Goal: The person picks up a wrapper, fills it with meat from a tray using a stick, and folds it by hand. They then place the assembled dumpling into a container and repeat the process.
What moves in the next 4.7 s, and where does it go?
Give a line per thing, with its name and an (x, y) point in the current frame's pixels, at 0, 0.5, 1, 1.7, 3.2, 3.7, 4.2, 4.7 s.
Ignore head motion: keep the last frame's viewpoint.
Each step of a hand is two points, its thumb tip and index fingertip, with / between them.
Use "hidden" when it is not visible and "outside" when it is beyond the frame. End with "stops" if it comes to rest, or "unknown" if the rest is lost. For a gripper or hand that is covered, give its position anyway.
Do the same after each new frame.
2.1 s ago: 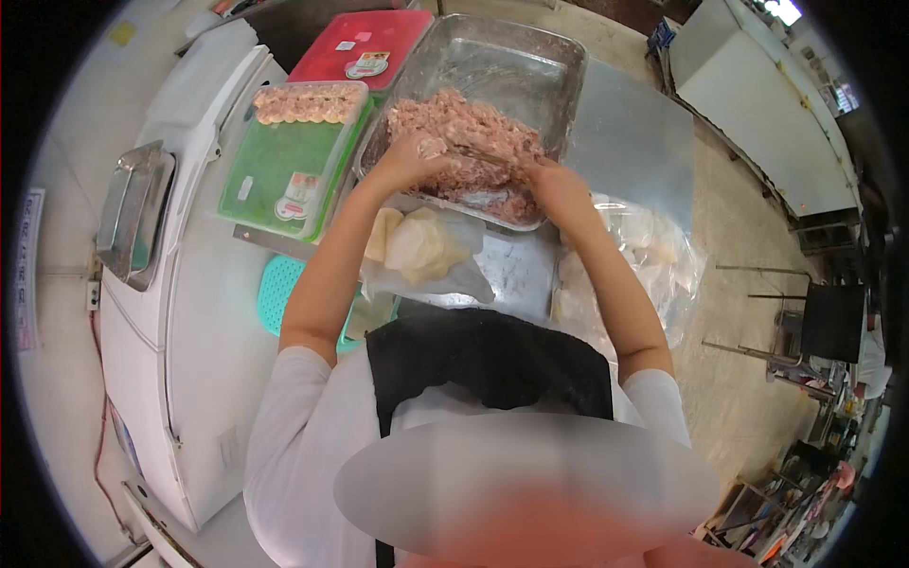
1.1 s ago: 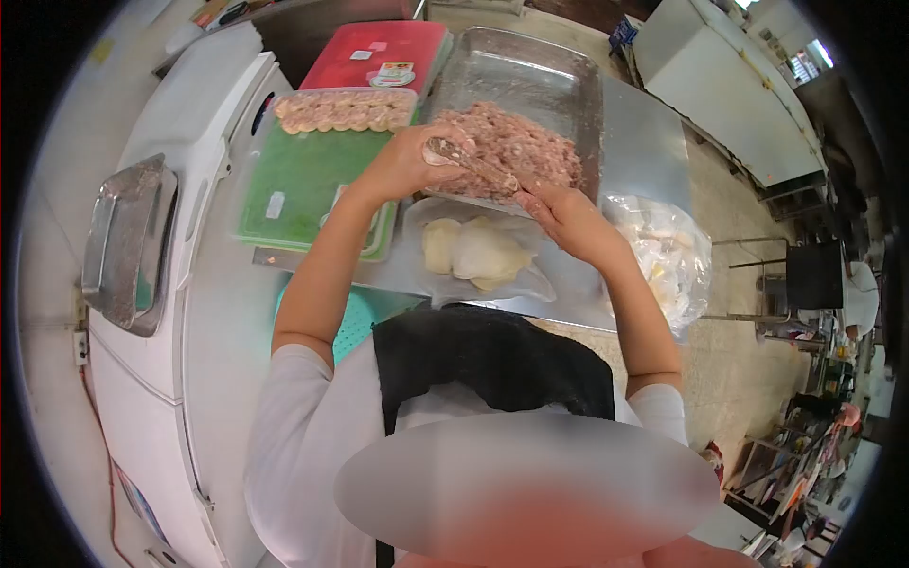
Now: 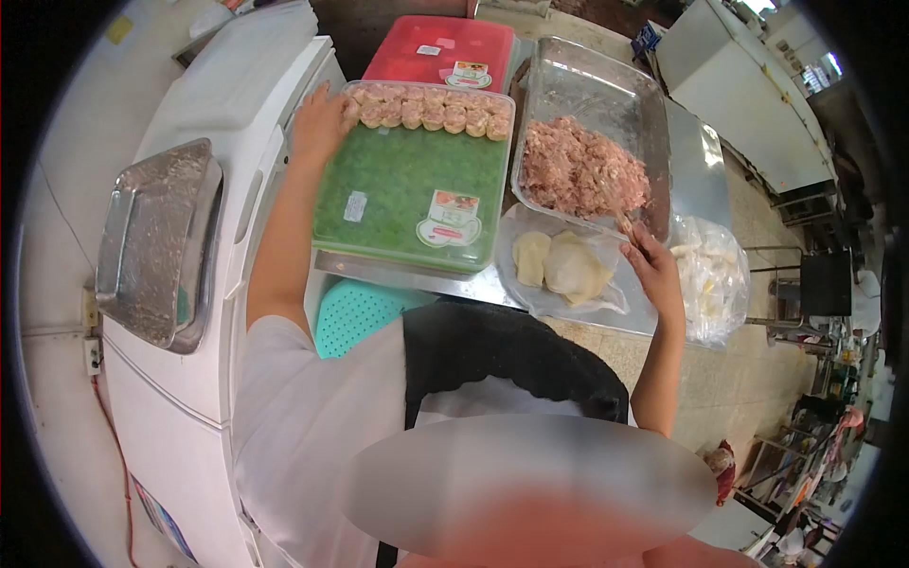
flat filling stick: (623, 223) (671, 209) (667, 226) (669, 234) (667, 192) (656, 213) (647, 205) (634, 210)
meat dumpling in round wrapper: hidden hidden hidden (574, 259) (627, 172) (643, 207) (619, 193) (594, 189)
left hand: (348, 120)/(345, 98) (516, 157)/(515, 124) (593, 267)/(593, 240) (569, 254)/(568, 245) (627, 147)/(623, 137) (654, 225)/(651, 200) (634, 216)/(619, 184) (618, 225)/(607, 178)
right hand: (625, 245)/(627, 232) (694, 208)/(702, 209) (684, 228)/(683, 229) (693, 234)/(693, 236) (695, 216)/(686, 206) (684, 233)/(673, 222) (679, 219)/(672, 209) (669, 241)/(665, 223)

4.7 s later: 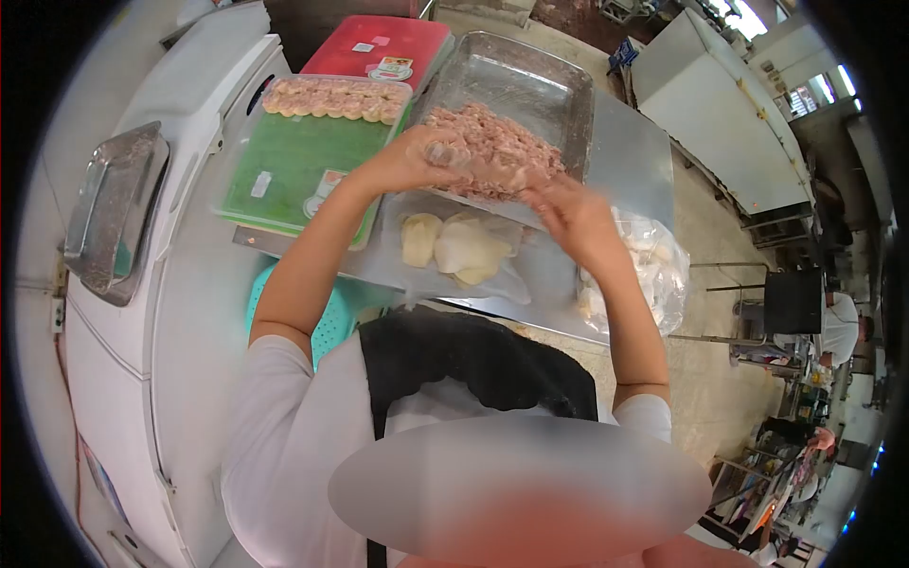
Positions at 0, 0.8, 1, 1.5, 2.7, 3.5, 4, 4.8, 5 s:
flat filling stick: (486, 170) (521, 217) (548, 231) (538, 216) (580, 207) (485, 165) (509, 147) (546, 183) (546, 171)
meat dumpling in round wrapper: (443, 153) (337, 135) (368, 132) (380, 130) stops
meat dumpling in round wrapper: hidden hidden hidden hidden (456, 235) (462, 128) (458, 137) (512, 172) (481, 157)
left hand: (467, 187)/(465, 143) (341, 155)/(345, 119) (374, 144)/(371, 104) (372, 144)/(372, 108) (461, 239)/(461, 233) (403, 95)/(455, 92) (426, 93)/(467, 104) (523, 190)/(529, 165) (497, 172)/(493, 151)
right hand: (530, 204)/(529, 186) (526, 255)/(525, 241) (547, 275)/(545, 261) (559, 248)/(552, 255) (597, 208)/(597, 212) (494, 176)/(496, 165) (555, 194)/(547, 171) (575, 199)/(565, 193) (575, 195)/(568, 176)

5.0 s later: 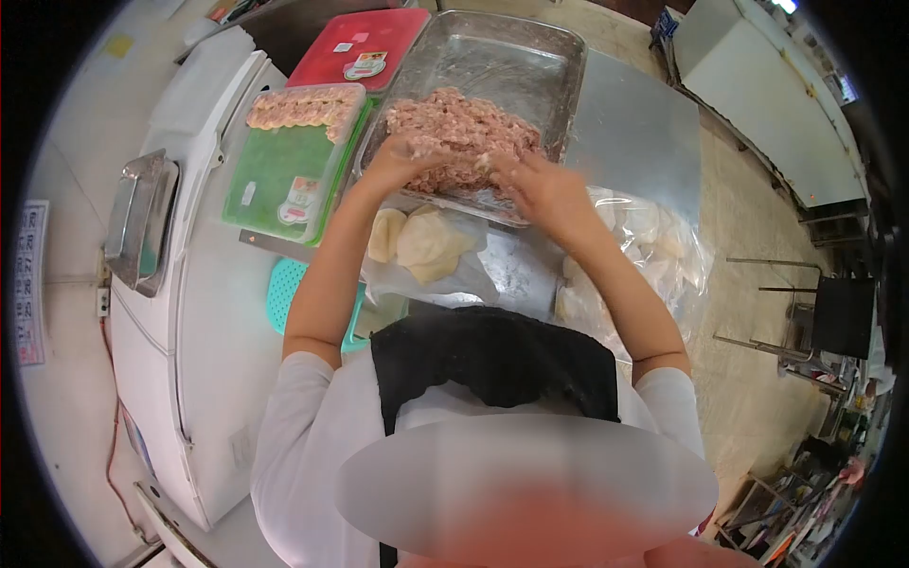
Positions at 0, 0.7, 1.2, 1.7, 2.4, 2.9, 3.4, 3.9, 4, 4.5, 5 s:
flat filling stick: (466, 159) (424, 157) (334, 153) (444, 148) (509, 190) (508, 202) (489, 205) (465, 139) (451, 125) (429, 148) (471, 143)
meat dumpling in round wrapper: (423, 149) (374, 151) (306, 143) (311, 134) (322, 133) stops
meat dumpling in round wrapper: hidden hidden hidden hidden hidden (420, 229) (405, 231) (393, 170) (404, 156) (390, 134) (394, 125)
left hand: (436, 163)/(436, 141) (387, 174)/(391, 138) (312, 166)/(321, 132) (314, 147)/(308, 120) (396, 217)/(395, 198) (418, 243)/(421, 233) (406, 241)/(410, 230) (375, 156)/(396, 148) (381, 141)/(405, 135) (338, 107)/(393, 102) (415, 139)/(404, 93)
right hand: (506, 182)/(497, 161) (466, 183)/(473, 169) (368, 182)/(370, 159) (455, 168)/(466, 158) (524, 191)/(526, 192) (530, 210)/(534, 212) (493, 208)/(512, 213) (481, 164)/(486, 179) (464, 162)/(467, 170) (476, 180)/(475, 166) (511, 158)/(510, 153)

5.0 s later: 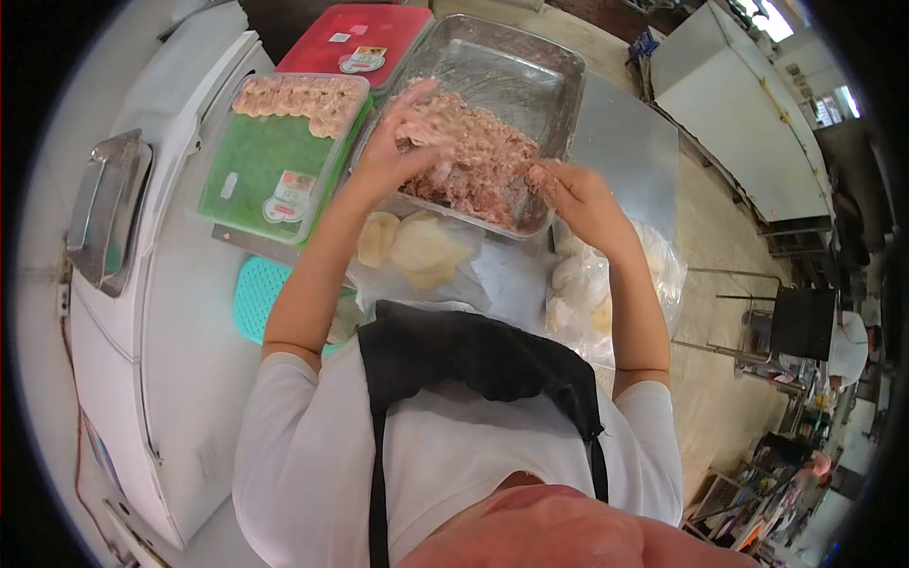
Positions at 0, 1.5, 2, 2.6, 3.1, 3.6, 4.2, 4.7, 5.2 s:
flat filling stick: (497, 156) (364, 159) (350, 166) (456, 181) (519, 206) (533, 193) (503, 222) (496, 222) (432, 195)
meat dumpling in round wrapper: (423, 128) (328, 148) (249, 140) (312, 119) (303, 126) stops
left hand: (443, 146)/(440, 97) (336, 186)/(345, 131) (253, 167)/(262, 128) (314, 127)/(310, 89) (418, 272)/(426, 257) (446, 194)/(448, 187) (424, 151)/(423, 139) (421, 254)/(427, 238) (395, 213)/(403, 212)
right hand: (538, 177)/(532, 171) (415, 191)/(416, 169) (357, 199)/(374, 179) (466, 237)/(471, 231) (552, 219)/(566, 226) (573, 210)/(579, 212) (518, 232)/(521, 235) (513, 230)/(519, 234) (452, 204)/(459, 205)

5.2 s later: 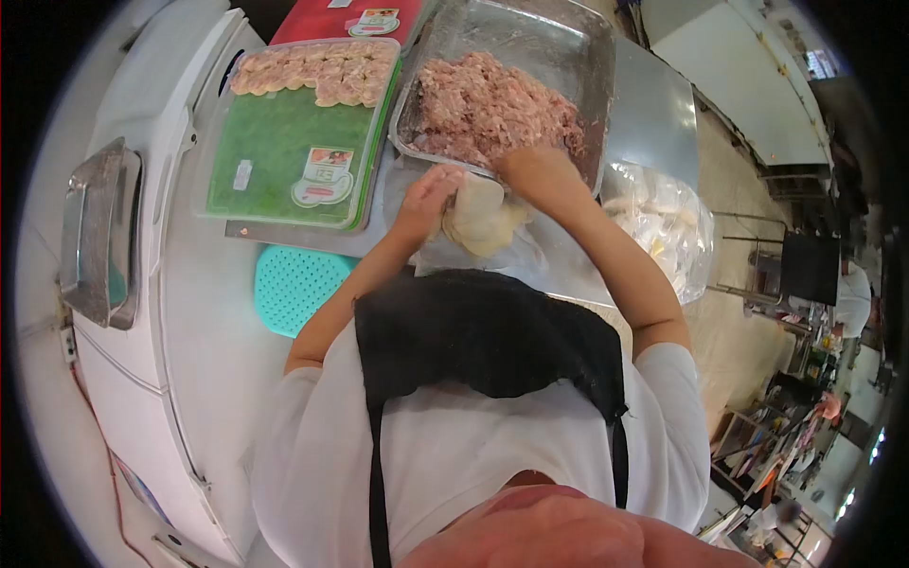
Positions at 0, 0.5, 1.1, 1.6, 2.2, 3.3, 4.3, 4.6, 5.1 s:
flat filling stick: (490, 160) (463, 144) (526, 133) (556, 127) (558, 131) (527, 130) (537, 114) (551, 144) (555, 139)
meat dumpling in round wrapper: (477, 197) (455, 207) (461, 117) (474, 96) (518, 123) (471, 96) (446, 95) (398, 90) (301, 98)
left hand: (460, 184)/(468, 182) (447, 192)/(457, 180) (406, 80)/(465, 74) (462, 65)/(474, 58) (535, 145)/(533, 110) (486, 120)/(489, 92) (468, 124)/(471, 95) (426, 118)/(411, 80) (309, 108)/(289, 75)
right hand: (514, 170)/(518, 170) (491, 150)/(496, 152) (566, 166)/(566, 150) (598, 145)/(591, 134) (599, 152)/(584, 136) (555, 163)/(553, 144) (596, 158)/(589, 135) (578, 158)/(575, 137) (569, 164)/(570, 152)

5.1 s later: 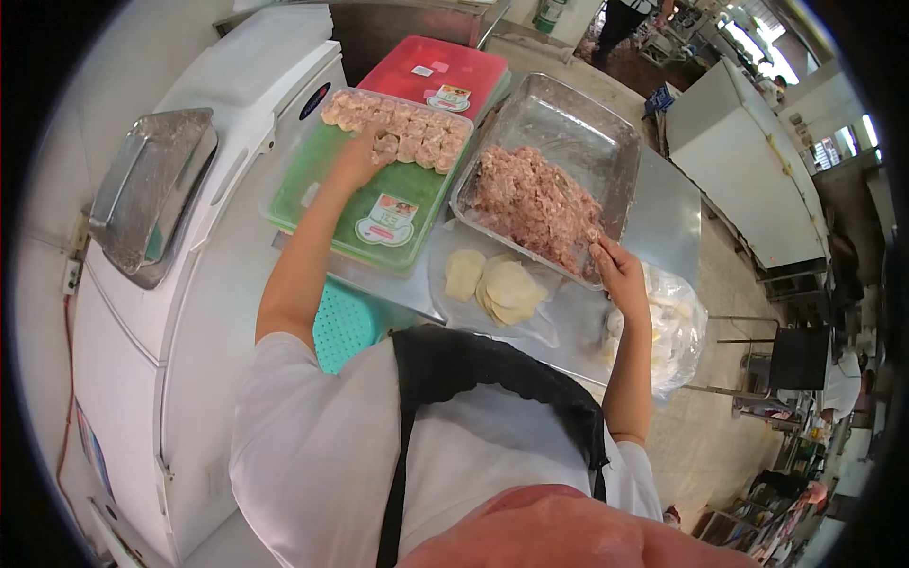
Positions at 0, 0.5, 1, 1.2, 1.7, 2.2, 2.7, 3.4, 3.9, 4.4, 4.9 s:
flat filling stick: (585, 230) (566, 203) (595, 244) (582, 272) (594, 264) (583, 237) (568, 205) (605, 220) (598, 225) (582, 245) (527, 208)
meat dumpling in round wrapper: hidden hidden hidden hidden (485, 255) (509, 199) (517, 189) (563, 192) (520, 199) (544, 212) (461, 177)
left hand: (390, 157)/(380, 122) (445, 138)/(437, 101) (535, 244)/(538, 222) (528, 291)/(526, 278) (471, 253)/(470, 250) (503, 191)/(508, 181) (492, 142)/(530, 158) (568, 210)/(575, 162) (536, 219)/(533, 202) (556, 231)/(563, 201) (477, 207)/(473, 173)
right hand: (594, 251)/(595, 242) (585, 245)/(582, 248) (629, 253)/(633, 257) (597, 278)/(599, 279) (613, 268)/(618, 271) (602, 253)/(600, 262) (591, 252)/(591, 245) (625, 257)/(614, 241) (616, 249)/(611, 233) (613, 262)/(604, 252) (557, 243)/(559, 215)

